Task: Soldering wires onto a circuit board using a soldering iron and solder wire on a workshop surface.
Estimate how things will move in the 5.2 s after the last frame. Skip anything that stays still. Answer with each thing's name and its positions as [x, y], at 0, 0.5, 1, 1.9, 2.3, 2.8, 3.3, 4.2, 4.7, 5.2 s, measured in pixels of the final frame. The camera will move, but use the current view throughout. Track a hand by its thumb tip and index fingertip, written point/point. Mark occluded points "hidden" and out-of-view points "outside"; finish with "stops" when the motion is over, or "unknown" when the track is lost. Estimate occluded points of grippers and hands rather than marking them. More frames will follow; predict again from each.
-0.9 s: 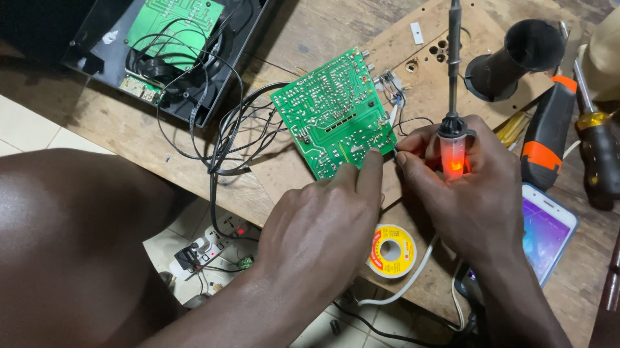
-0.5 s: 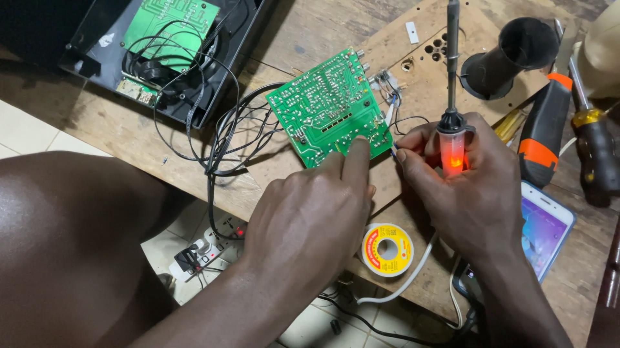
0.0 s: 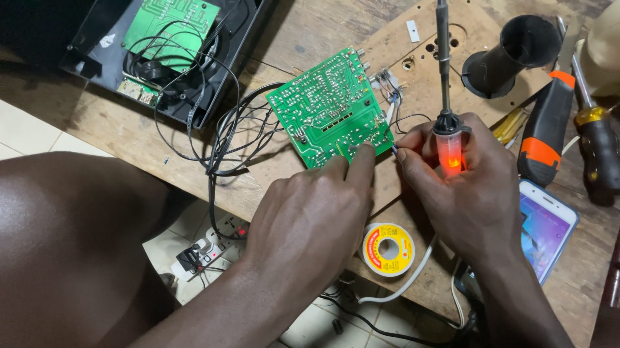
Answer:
soldering iron with glowing red handle: [448, 128] [448, 128] [444, 128] [450, 125] [446, 124] [436, 125] [442, 121] [451, 110] stops
yellow solder wire spool: [388, 249] [388, 249] [388, 249] [388, 249] [402, 247] [410, 246] [414, 245] [417, 246] stops
thin blue wire: [394, 149] [394, 150] hidden hidden hidden hidden [382, 148] hidden hidden hidden
left hand: [356, 191]/[352, 166] [348, 197]/[351, 165] [344, 201]/[350, 164] [374, 195]/[381, 175] [381, 204]/[391, 189] [374, 193]/[390, 162] [379, 188]/[395, 162] [380, 187]/[398, 160] [382, 186]/[402, 163] [385, 188]/[407, 163]
right hand: [405, 158]/[420, 144] [403, 157]/[419, 142] [401, 159]/[416, 146] [396, 161]/[417, 145] [396, 161]/[413, 146] [389, 159]/[403, 145] [391, 161]/[411, 145] [394, 158]/[417, 140] [395, 158]/[411, 140] [399, 159]/[416, 143]

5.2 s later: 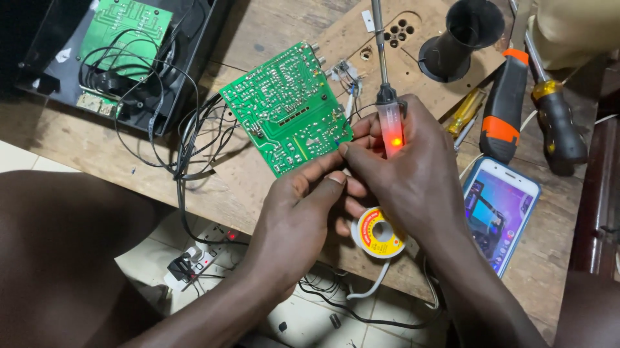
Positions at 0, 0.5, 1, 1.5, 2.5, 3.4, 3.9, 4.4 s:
soldering iron with glowing red handle: [387, 99] [387, 99] [388, 97] [383, 96] [379, 101] [383, 99] [456, 94] [431, 158]
thin blue wire: hidden hidden hidden hidden hidden [333, 145] [343, 144] [349, 142]
left hand: [339, 180]/[360, 154] [338, 177]/[361, 154] [342, 182]/[353, 146] [330, 169]/[353, 155] [332, 159]/[346, 158] [332, 160]/[340, 159] [333, 159]/[345, 160] [338, 157]/[347, 163]
right hand: [349, 150]/[363, 133] [345, 152]/[363, 136] [344, 151]/[365, 137] [343, 154]/[359, 135] [341, 151]/[360, 148] [342, 145]/[370, 146] [454, 117]/[454, 116] [440, 183]/[446, 156]

